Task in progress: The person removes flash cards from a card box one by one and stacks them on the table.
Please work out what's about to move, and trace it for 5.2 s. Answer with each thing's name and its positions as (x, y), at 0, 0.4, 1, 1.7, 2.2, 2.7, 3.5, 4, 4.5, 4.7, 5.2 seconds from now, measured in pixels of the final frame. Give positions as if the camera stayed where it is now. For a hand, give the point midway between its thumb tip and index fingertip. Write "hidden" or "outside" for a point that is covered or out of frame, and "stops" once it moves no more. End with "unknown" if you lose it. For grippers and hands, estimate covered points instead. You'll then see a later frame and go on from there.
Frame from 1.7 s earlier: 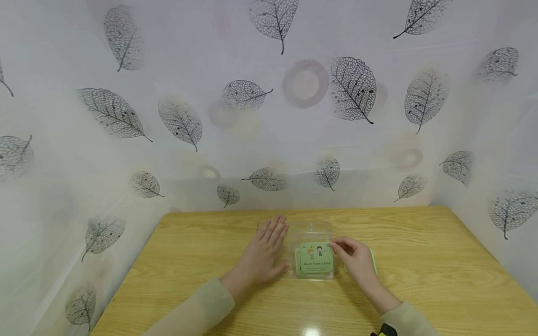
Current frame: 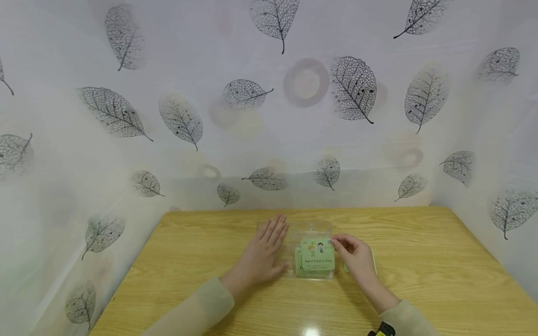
green April Fool's Day flash card: (318, 254) (320, 254) (323, 254) (328, 254) (332, 254) (336, 254) (344, 254) (347, 255) (353, 254) (355, 253) (359, 253)
right hand: (331, 241) (334, 240) (336, 240) (341, 239) (345, 239) (350, 239) (358, 239) (362, 239) (368, 239) (371, 239) (375, 239)

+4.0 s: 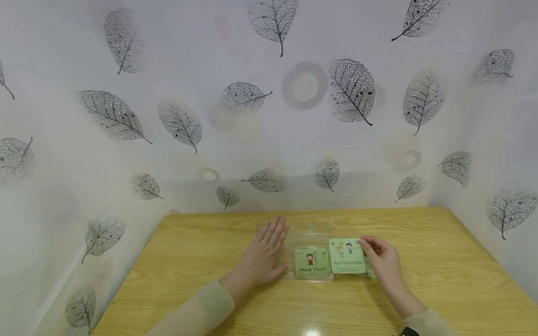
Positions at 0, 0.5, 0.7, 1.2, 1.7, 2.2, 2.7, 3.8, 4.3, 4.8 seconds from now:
green April Fool's Day flash card: (347, 256) (353, 255) (355, 255) (359, 254) (361, 255) (364, 256) (367, 256) (363, 258) stops
right hand: (362, 240) (368, 240) (371, 240) (374, 240) (378, 241) (381, 242) (383, 243) (378, 246) stops

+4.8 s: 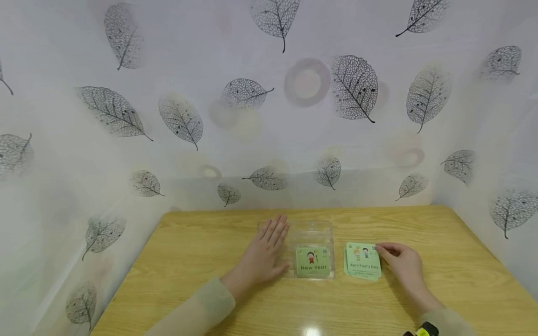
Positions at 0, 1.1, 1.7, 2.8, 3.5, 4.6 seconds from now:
right hand: (378, 247) (380, 247) (379, 245) (369, 243) (360, 245) (345, 245)

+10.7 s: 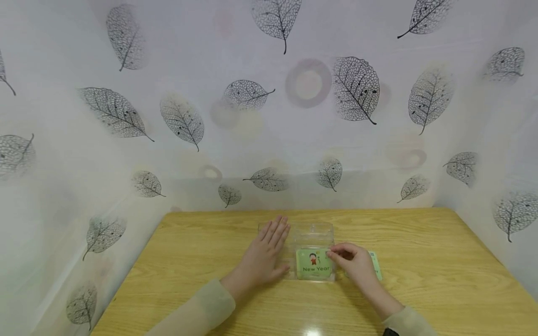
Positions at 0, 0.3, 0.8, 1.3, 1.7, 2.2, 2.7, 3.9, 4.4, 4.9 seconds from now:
green New Year flash card: (315, 263) (316, 262) (317, 263) (317, 261) (317, 261) (317, 260) (318, 259) (321, 256) (323, 256) (328, 256)
right hand: (329, 253) (329, 252) (330, 251) (332, 249) (332, 248) (332, 247) (331, 246) (335, 243) (337, 242) (342, 242)

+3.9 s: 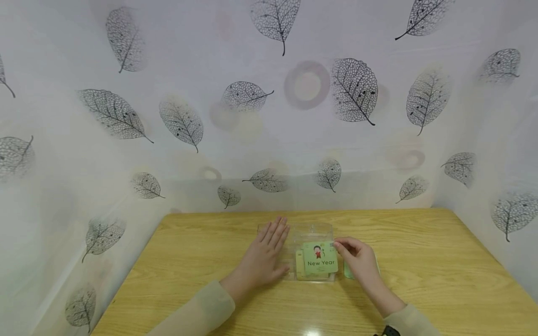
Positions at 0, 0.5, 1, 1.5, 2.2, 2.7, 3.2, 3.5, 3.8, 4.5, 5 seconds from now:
green New Year flash card: (320, 257) (323, 256) (328, 256) (331, 256) (338, 256) (343, 256) (346, 256) (349, 256) (351, 256) (354, 258) (356, 259)
right hand: (334, 243) (336, 243) (341, 243) (345, 242) (352, 243) (357, 243) (361, 243) (364, 243) (366, 243) (369, 246) (372, 247)

